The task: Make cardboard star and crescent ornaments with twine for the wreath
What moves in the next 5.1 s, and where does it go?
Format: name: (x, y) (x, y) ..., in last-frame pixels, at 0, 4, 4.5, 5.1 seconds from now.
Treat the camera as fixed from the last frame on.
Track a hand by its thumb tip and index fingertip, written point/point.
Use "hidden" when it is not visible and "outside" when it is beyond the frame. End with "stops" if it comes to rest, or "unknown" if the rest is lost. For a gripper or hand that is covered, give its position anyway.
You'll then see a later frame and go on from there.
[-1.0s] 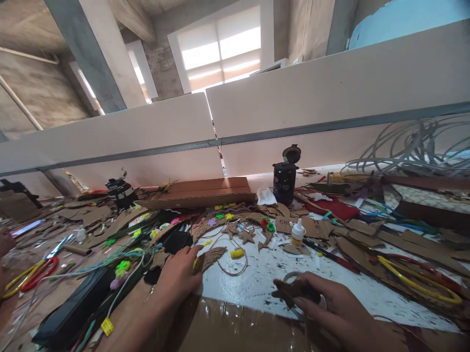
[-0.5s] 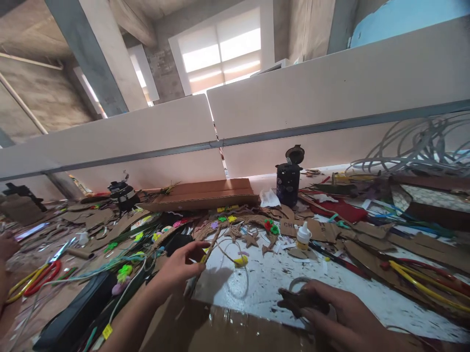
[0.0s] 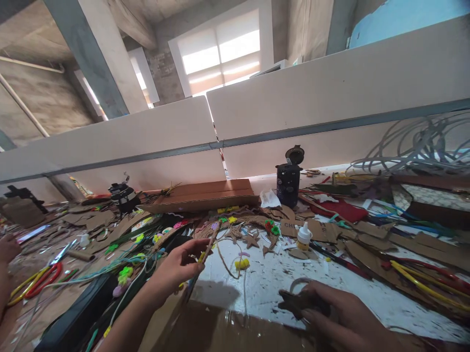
cardboard arc with colorful flowers: (187, 288) (204, 300) stops
cardboard crescent ornament: hidden (217, 252) (221, 247) (225, 240)
cardboard star: (293, 303) (291, 304) (297, 293) (290, 276)
left hand: (205, 265)/(212, 244) (233, 233)/(242, 222) (261, 233)/(264, 227) (294, 275)/(283, 275)
right hand: (300, 308)/(302, 315) (301, 309)/(305, 320) (304, 295)/(305, 305) (304, 305)/(300, 295)

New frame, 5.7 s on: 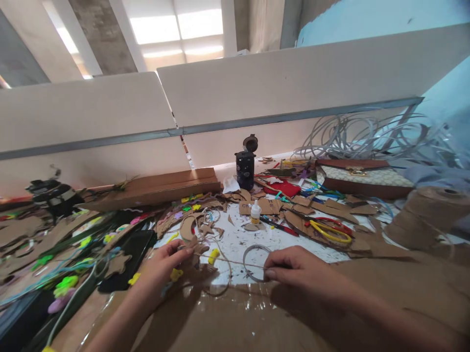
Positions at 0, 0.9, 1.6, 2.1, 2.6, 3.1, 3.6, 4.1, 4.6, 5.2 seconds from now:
length of jute twine: (239, 262) (234, 264) (228, 272) (252, 269) (254, 266) stops
left hand: (196, 248)/(189, 255) (222, 269)/(223, 274) (222, 272)/(225, 275) (221, 265)/(224, 268) (220, 265)/(224, 266) (221, 265)/(226, 269) stops
right hand: (267, 275)/(269, 285) (256, 259)/(241, 247) (232, 269)/(230, 274) unknown

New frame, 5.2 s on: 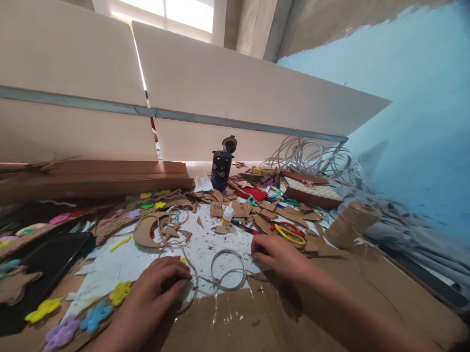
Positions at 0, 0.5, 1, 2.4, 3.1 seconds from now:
right hand: (259, 257)/(254, 258) (252, 248)/(247, 250) (247, 237)/(244, 241) (256, 244)/(253, 247) (252, 240)/(248, 243)

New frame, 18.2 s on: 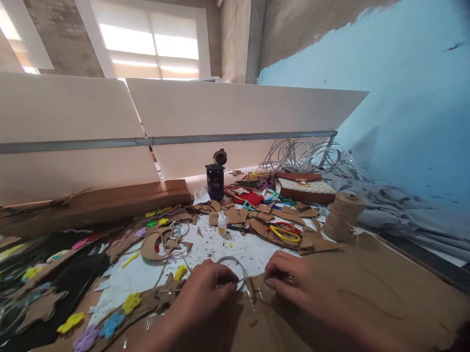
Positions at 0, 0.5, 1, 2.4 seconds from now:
length of jute twine: (246, 279) (237, 265) (226, 256) (211, 271)
yellow-handled scissors: (283, 235) (280, 235) (298, 225) (241, 297)
left hand: (232, 287)/(237, 287) (225, 261)/(221, 271) (210, 257)/(209, 252) (210, 272)/(208, 271)
right hand: (268, 280)/(269, 287) (288, 229)/(280, 226) (292, 228)/(283, 215) (221, 308)/(225, 301)

